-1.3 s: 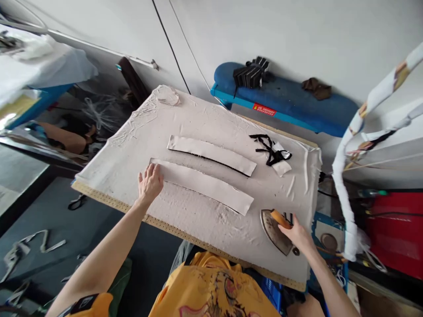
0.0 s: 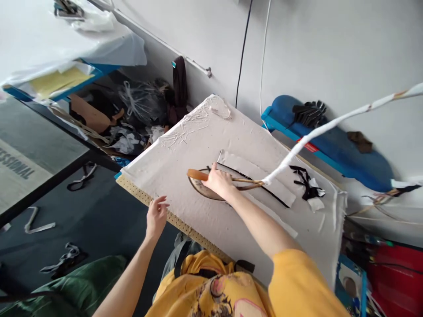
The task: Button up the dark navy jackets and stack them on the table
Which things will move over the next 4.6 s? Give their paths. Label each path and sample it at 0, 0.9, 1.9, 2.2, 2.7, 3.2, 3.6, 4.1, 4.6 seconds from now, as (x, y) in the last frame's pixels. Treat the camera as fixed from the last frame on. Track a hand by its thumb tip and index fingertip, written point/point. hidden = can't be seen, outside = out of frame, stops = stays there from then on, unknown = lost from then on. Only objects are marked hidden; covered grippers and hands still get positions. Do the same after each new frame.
steam iron with wooden handle: (206, 184) (273, 255) (318, 258) stops
left hand: (164, 203)/(166, 197) (213, 183)/(214, 175) (289, 222)/(288, 222) (290, 222)/(289, 223) (291, 222)/(290, 224) (291, 225)/(285, 226) (289, 225)/(284, 227) (291, 224)/(291, 224) (289, 222)/(289, 223)
right hand: (203, 180)/(216, 163) (290, 260)/(284, 238) (293, 242)/(290, 231) (291, 242)/(288, 231) (295, 242)/(290, 234) (291, 222)/(289, 224) (288, 220)/(287, 223) stops

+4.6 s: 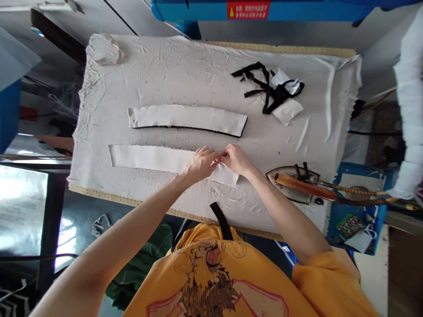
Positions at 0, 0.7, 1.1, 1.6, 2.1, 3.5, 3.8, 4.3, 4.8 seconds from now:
long white fabric strip: (174, 159) (174, 159) (174, 159) (174, 160) (174, 160) (182, 160) stops
left hand: (216, 160)/(217, 162) (215, 163)/(218, 163) (219, 162)/(222, 158) (221, 162)/(220, 158) (214, 153)/(216, 154) (208, 161)/(209, 162) (207, 164)/(207, 163) (210, 163)/(208, 161) (211, 163)/(207, 162)
right hand: (221, 157)/(220, 161) (221, 166)/(221, 163) (223, 162)/(220, 163) (222, 163)/(220, 164) (223, 162)/(221, 166) (203, 178)/(204, 167) stops

